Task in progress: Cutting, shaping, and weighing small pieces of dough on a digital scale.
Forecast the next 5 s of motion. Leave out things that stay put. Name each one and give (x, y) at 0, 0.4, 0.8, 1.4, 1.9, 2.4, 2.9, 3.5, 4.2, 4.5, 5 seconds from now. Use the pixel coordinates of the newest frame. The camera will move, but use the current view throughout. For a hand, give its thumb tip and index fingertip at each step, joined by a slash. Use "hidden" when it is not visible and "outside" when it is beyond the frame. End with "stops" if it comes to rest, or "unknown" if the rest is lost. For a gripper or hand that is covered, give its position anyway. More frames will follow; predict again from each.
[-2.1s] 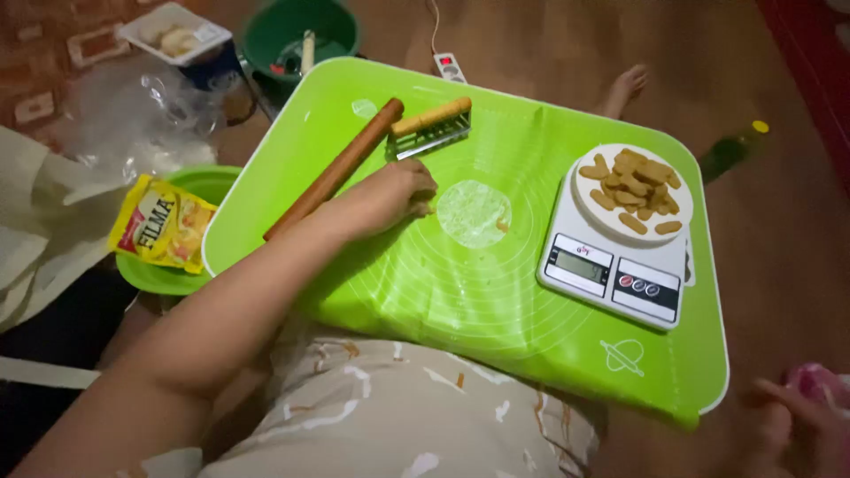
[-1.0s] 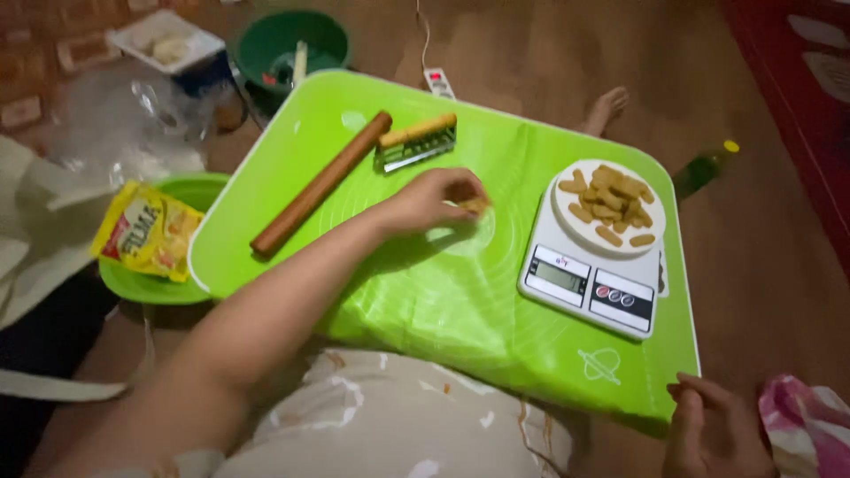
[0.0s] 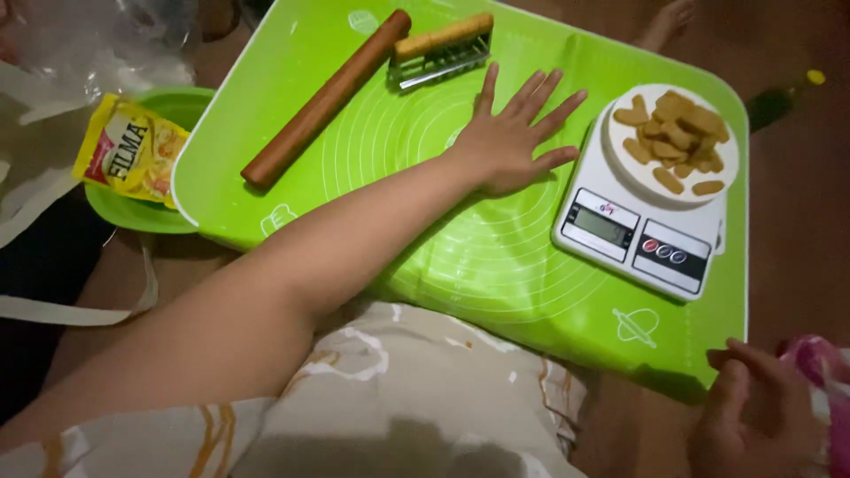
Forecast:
brown wooden rolling pin: (327, 100) (327, 100) (327, 100) (327, 100) (327, 100) (327, 100) (327, 100) (297, 91) (275, 85) (314, 47) (423, 152)
metal dough cutter with wooden handle: (442, 52) (442, 52) (442, 52) (442, 52) (442, 52) (462, 33) (470, 152) (444, 52) (426, 76) stops
left hand: (573, 156)/(582, 93) (572, 152)/(577, 78) (570, 109)/(575, 43) (519, 68)/(521, 15) (561, 153)/(572, 94) (444, 50)/(455, 20) (458, 147)/(471, 124) (433, 65)/(450, 23) (286, 116)/(256, 94) (315, 107)/(313, 66) (390, 170)/(407, 129)
right hand: (735, 368)/(735, 358) (739, 374)/(738, 367) (734, 367)/(730, 357) (627, 329)/(631, 314) (597, 322)/(599, 307) (597, 321)/(597, 306) (593, 313)/(595, 299) (557, 288)/(560, 263) (352, 273)/(372, 197) (354, 283)/(372, 202) (359, 290)/(366, 213)

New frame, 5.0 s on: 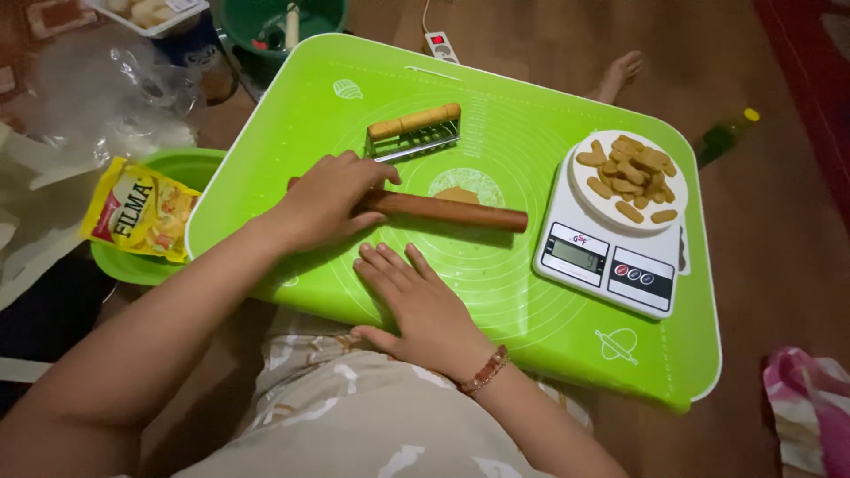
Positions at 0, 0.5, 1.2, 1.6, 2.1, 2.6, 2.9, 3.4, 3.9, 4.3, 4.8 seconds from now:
brown wooden rolling pin: (408, 204) (470, 211) (369, 199) (375, 185) (372, 191) (377, 188) (376, 185) (367, 199) (375, 188) (377, 172) (376, 151)
left hand: (379, 220)/(392, 183) (423, 239)/(431, 230) (351, 214)/(358, 190) (351, 186)/(361, 169) (349, 198)/(353, 180) (349, 180)/(354, 172) (347, 173)/(353, 166) (354, 214)/(361, 179) (364, 181)/(371, 162) (369, 192)/(371, 159) (397, 120)/(407, 94)
right hand: (356, 335)/(359, 262) (560, 168)/(502, 132) (462, 255)/(473, 204) (435, 243)/(475, 171) (432, 269)/(474, 185) (432, 252)/(475, 168) (432, 260)/(475, 168) (433, 294)/(475, 202) (432, 257)/(470, 169) (438, 194)/(471, 133) (468, 235)/(495, 191)

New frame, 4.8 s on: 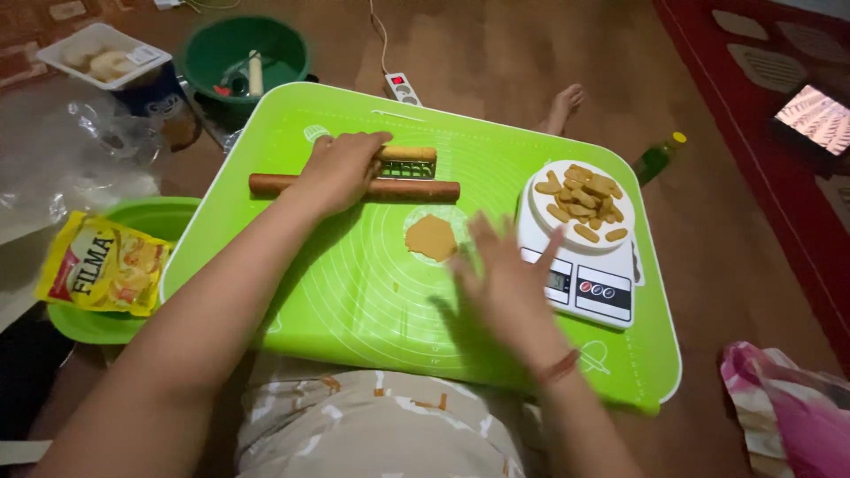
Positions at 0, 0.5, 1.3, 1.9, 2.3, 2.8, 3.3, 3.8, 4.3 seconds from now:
metal dough cutter with wooden handle: (396, 162) (418, 213) (416, 227) (413, 224) (414, 227) (416, 226) (372, 168) (356, 158) (354, 194)
flattened patch of tan dough: (430, 238) (430, 238) (430, 238) (430, 238) (430, 238) (430, 238) (430, 238) (407, 237) (406, 234)
left hand: (373, 158)/(381, 134) (381, 208)/(410, 181) (383, 230)/(415, 201) (385, 223)/(416, 203) (379, 227)/(417, 207) (381, 226)/(417, 207) (347, 179)/(356, 148) (338, 171)/(348, 147) (336, 192)/(349, 167)
right hand: (448, 262)/(469, 220) (420, 306)/(463, 240) (438, 295)/(476, 236) (442, 263)/(453, 212) (465, 266)/(460, 219) (442, 323)/(452, 276) (443, 322)/(447, 281) (444, 239)/(436, 229) (434, 249)/(428, 234)

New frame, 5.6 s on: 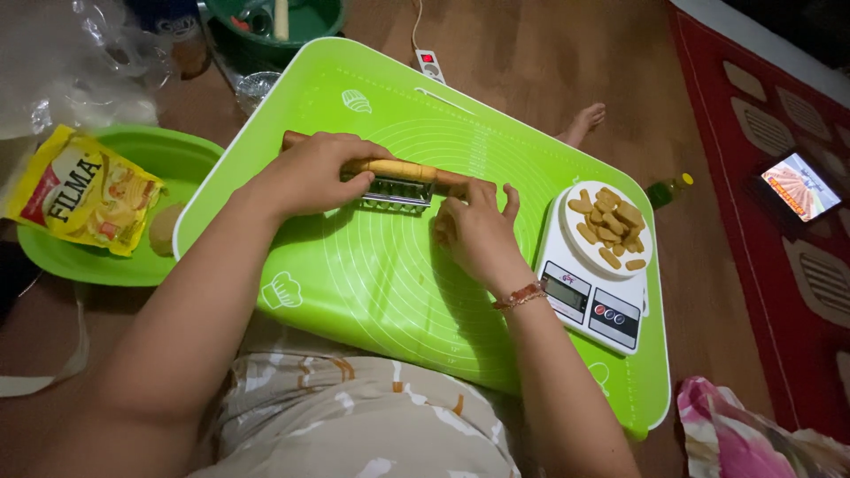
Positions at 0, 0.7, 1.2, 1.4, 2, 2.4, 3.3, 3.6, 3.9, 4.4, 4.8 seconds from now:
flattened patch of tan dough: (442, 231) (467, 234) (467, 234) (455, 235) (459, 238) (462, 244) (465, 242) (466, 245) (467, 247) (475, 249) (476, 251)
right hand: (441, 231)/(444, 219) (505, 200)/(487, 199) (470, 239)/(464, 213) (448, 245)/(439, 234) (454, 246)/(450, 233) (459, 250)/(436, 227) (475, 231)/(452, 218) (463, 244)/(444, 227) (468, 241)/(450, 229) (464, 255)/(444, 240) (462, 246)/(448, 226)

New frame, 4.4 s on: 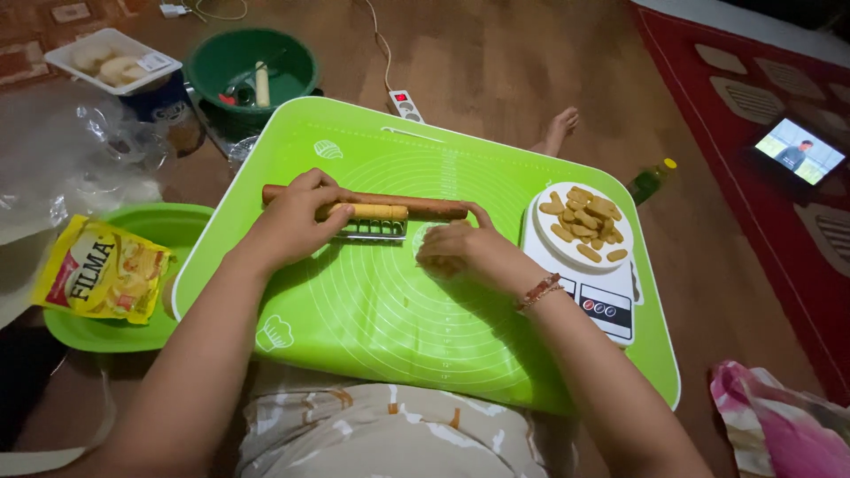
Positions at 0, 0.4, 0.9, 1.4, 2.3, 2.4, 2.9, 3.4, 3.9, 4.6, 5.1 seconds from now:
flattened patch of tan dough: (440, 260) (439, 262) (465, 244) stops
small oblong dough piece: hidden hidden (440, 239) (439, 270) (435, 273) (435, 273) (433, 283) (442, 275) (453, 264) (452, 271) (553, 255)
left hand: (348, 213)/(350, 200) (348, 214)/(350, 201) (396, 235)/(408, 193) (422, 259)/(441, 245) (426, 270)/(432, 258) (425, 270)/(432, 258) (421, 272)/(438, 263) (431, 320)/(432, 252) (453, 347)/(436, 264) (441, 331)/(439, 258) (348, 272)/(342, 216)
right hand: (443, 269)/(422, 258) (440, 261)/(423, 245) (450, 248)/(450, 226) (449, 266)/(449, 245) (441, 283)/(447, 253) (440, 286)/(448, 255) (446, 283)/(451, 259) (465, 270)/(449, 256) (461, 275)/(459, 250) (475, 269)/(463, 253) (584, 258)/(561, 248)

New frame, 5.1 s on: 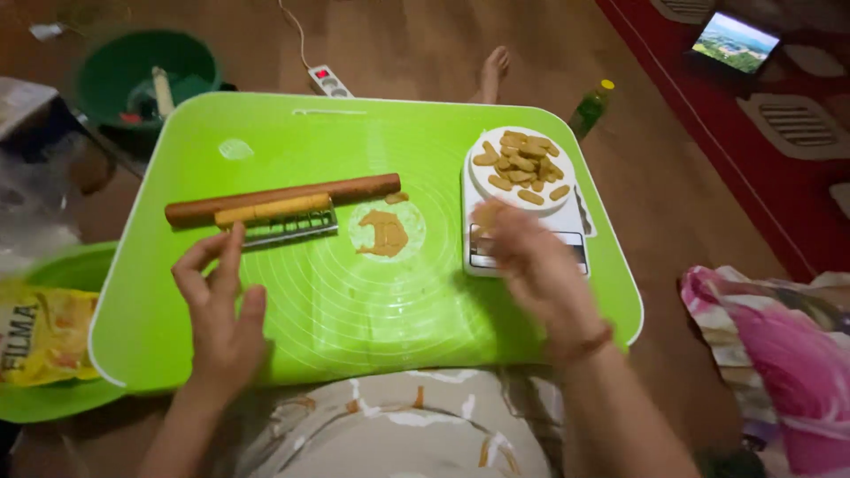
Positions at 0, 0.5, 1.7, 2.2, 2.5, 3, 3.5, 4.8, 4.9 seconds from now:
flattened patch of tan dough: (382, 234) (382, 234) (381, 242) (374, 240) (373, 238) (375, 244) (374, 245) (380, 253) (380, 253)
left hand: (264, 288)/(242, 230) (271, 287)/(255, 235) (347, 250)/(368, 191) (348, 234)/(362, 175) (343, 227)/(347, 179) (342, 211)/(335, 168) (348, 230)/(359, 179) (369, 223)/(377, 206) (374, 231)/(378, 206)
right hand: (515, 213)/(493, 207) (606, 148)/(566, 155) (413, 233)/(406, 227) (389, 248)/(366, 229) (386, 246)/(373, 233) (388, 247)/(369, 234) (395, 239)/(368, 219) (399, 218)/(398, 203) (404, 218)/(404, 205)

